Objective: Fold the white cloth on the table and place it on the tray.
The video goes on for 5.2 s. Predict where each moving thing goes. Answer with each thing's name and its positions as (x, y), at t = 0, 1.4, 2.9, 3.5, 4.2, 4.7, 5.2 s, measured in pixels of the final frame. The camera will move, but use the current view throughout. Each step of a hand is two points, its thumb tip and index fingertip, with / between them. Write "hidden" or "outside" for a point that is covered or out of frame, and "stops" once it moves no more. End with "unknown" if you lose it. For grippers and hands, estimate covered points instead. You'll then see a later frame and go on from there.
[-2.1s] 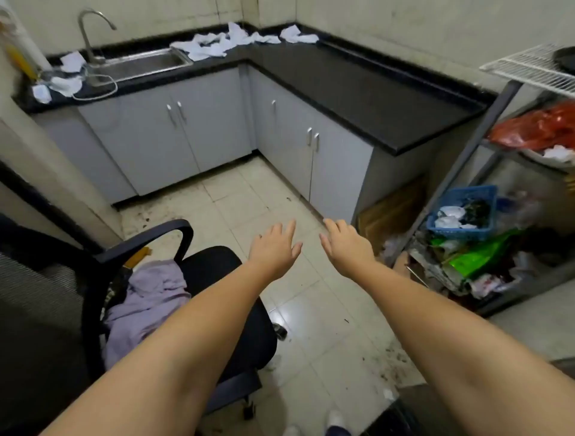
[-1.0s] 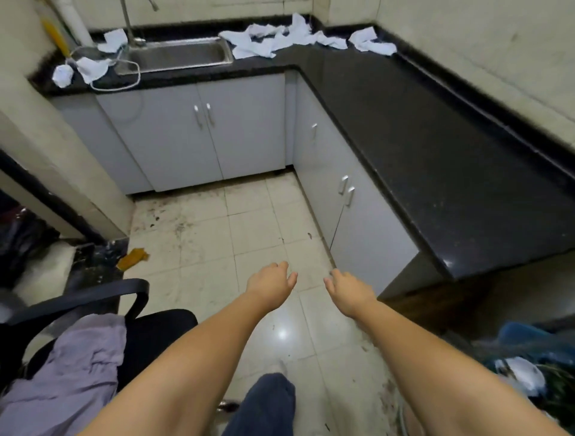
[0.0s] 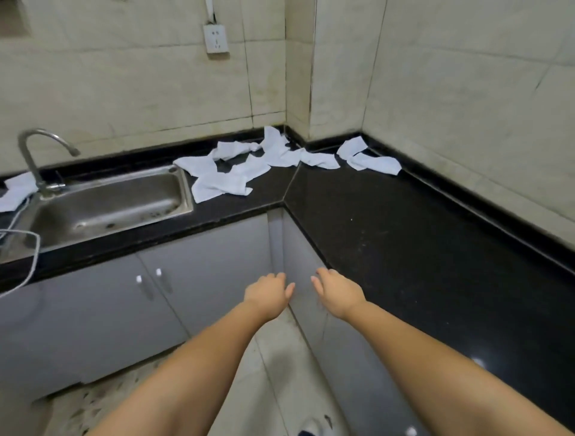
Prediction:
white cloth: (377, 164) (373, 156) (370, 148) (349, 197) (352, 199) (350, 203) (348, 205)
left hand: (291, 282)/(280, 283) (354, 162)/(357, 166) (350, 128)/(351, 132) (322, 195)/(321, 197) (332, 184)/(332, 182) (328, 191)/(323, 190) (325, 192)/(322, 193)
right hand: (313, 276)/(318, 276) (359, 165)/(359, 168) (416, 143)/(411, 140) (382, 217)/(378, 214) (387, 200)/(387, 203) (377, 206)/(382, 210) (343, 186)/(346, 188)

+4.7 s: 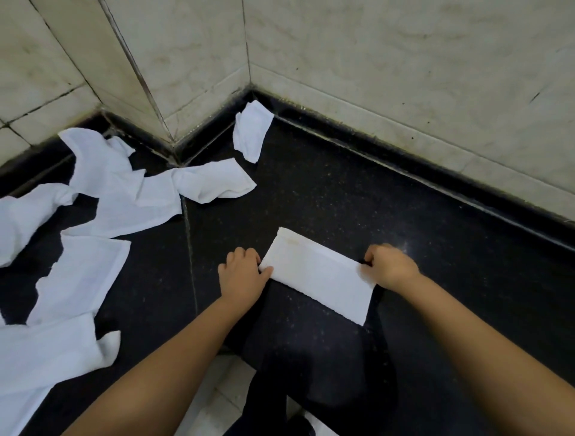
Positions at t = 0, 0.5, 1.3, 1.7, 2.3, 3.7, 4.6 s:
white cloth: (319, 274) (313, 275) (292, 202) (297, 276) (296, 248) (324, 294) outside
left hand: (269, 262)/(257, 259) (264, 260)/(256, 258) (273, 210)/(274, 210) (275, 304)/(279, 302) (274, 229)/(270, 231) (302, 283)/(303, 274) outside
right hand: (362, 264)/(366, 262) (285, 230)/(287, 227) (325, 201)/(324, 195) (330, 308)/(325, 306) (319, 231)/(319, 229) (343, 284)/(345, 284) outside

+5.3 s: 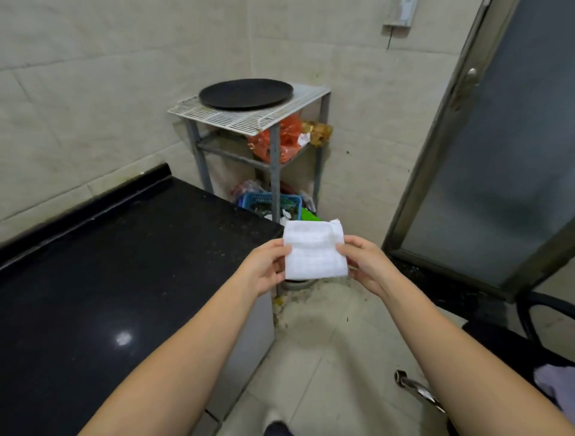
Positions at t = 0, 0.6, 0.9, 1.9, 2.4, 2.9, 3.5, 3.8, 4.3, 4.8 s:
white cloth: (314, 250) (285, 102) (267, 75) (261, 80) (268, 77) hidden hidden hidden hidden hidden
left hand: (291, 252)/(295, 243) (268, 101)/(271, 97) (252, 81)/(249, 78) (237, 95)/(223, 89) (180, 138)/(165, 133) outside outside outside unknown
right hand: (337, 247)/(331, 240) (298, 103)/(296, 99) (276, 78)/(271, 73) (256, 86)/(255, 87) (187, 115)/(177, 118) (136, 346)/(108, 352) outside outside outside outside

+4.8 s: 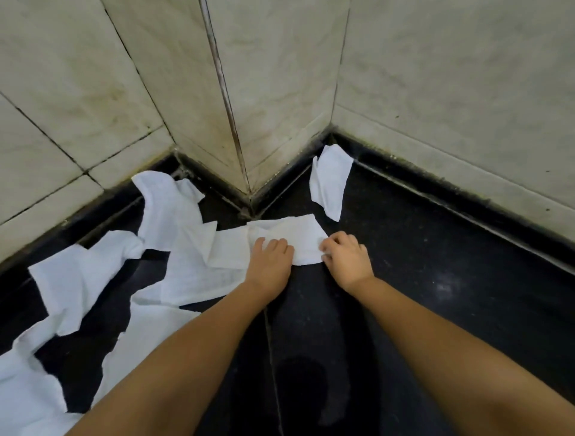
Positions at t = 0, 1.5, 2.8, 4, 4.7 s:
white cloth: (289, 237) (502, 413) (436, 401) (430, 393) (406, 357)
left hand: (287, 256)/(288, 248) (416, 384)/(392, 381) (370, 388)/(342, 371) (384, 423)/(391, 421) (374, 316)/(374, 315)
right hand: (325, 252)/(322, 244) outside (391, 342)/(379, 324) (455, 426)/(457, 430) (432, 329)/(427, 327)

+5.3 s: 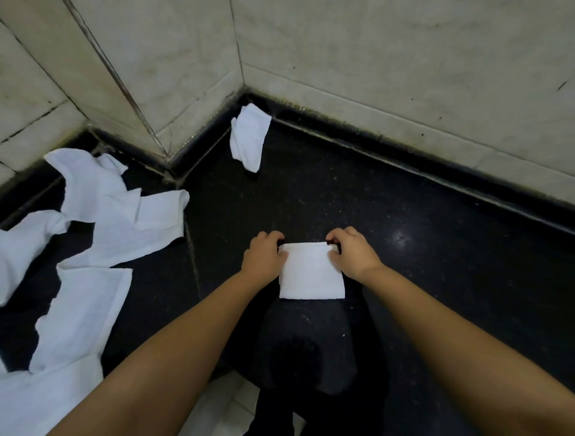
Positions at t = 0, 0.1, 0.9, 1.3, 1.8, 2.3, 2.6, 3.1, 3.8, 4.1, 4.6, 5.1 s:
white cloth: (311, 271) (311, 272) (311, 271) (317, 264) (386, 335) outside outside hidden hidden hidden hidden hidden
left hand: (285, 249)/(283, 235) (287, 250)/(288, 242) (290, 264)/(269, 258) (293, 259)/(288, 257) (364, 320)/(367, 299) outside outside unknown
right hand: (333, 248)/(327, 239) (332, 249)/(324, 240) (333, 268)/(342, 272) (338, 269)/(340, 267) (410, 346)/(404, 347) outside outside unknown

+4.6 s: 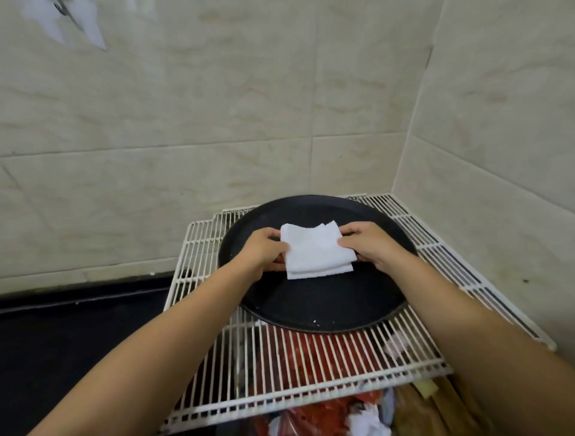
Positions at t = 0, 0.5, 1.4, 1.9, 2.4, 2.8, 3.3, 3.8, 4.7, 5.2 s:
left hand: (286, 248)/(288, 240) (224, 245)/(221, 233) unknown
right hand: (341, 243)/(331, 237) (303, 219)/(302, 208) outside outside outside outside outside outside outside outside

